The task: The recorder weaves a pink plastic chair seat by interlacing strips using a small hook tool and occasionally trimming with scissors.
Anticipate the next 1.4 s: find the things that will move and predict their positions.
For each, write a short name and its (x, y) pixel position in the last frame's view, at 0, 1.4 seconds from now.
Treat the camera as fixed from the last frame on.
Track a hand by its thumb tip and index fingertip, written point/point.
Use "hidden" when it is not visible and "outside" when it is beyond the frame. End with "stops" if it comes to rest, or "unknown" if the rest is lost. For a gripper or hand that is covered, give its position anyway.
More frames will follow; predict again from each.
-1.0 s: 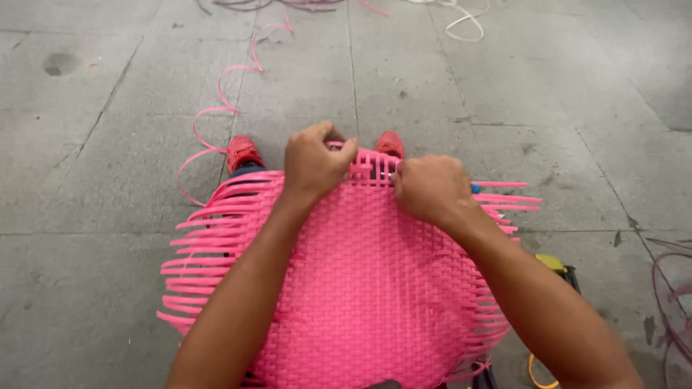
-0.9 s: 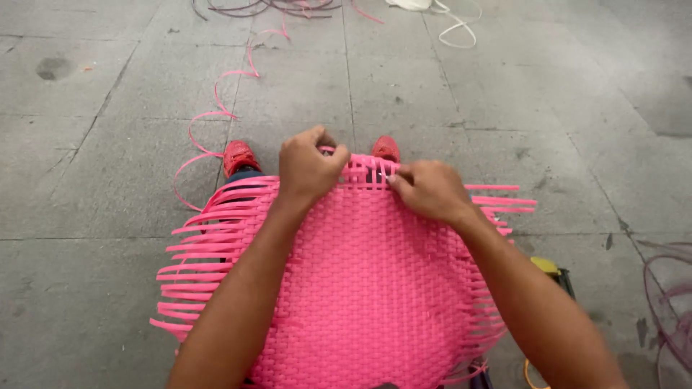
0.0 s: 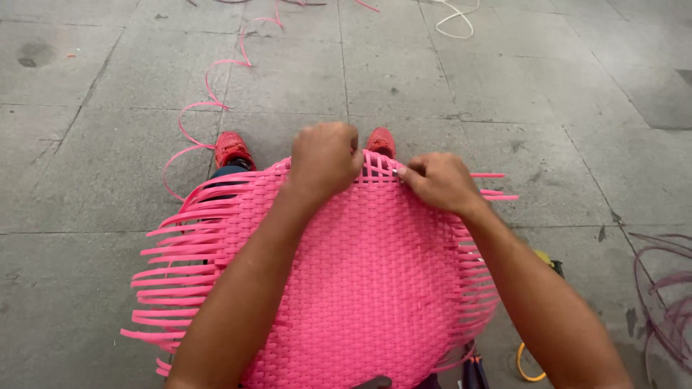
hook tool with blue handle: (432, 182) (487, 224)
pink plastic weaving strip: (376, 157) (416, 186)
left hand: (359, 151)/(350, 152) (373, 181)/(370, 172)
right hand: (402, 172)/(407, 174) (448, 215)/(452, 214)

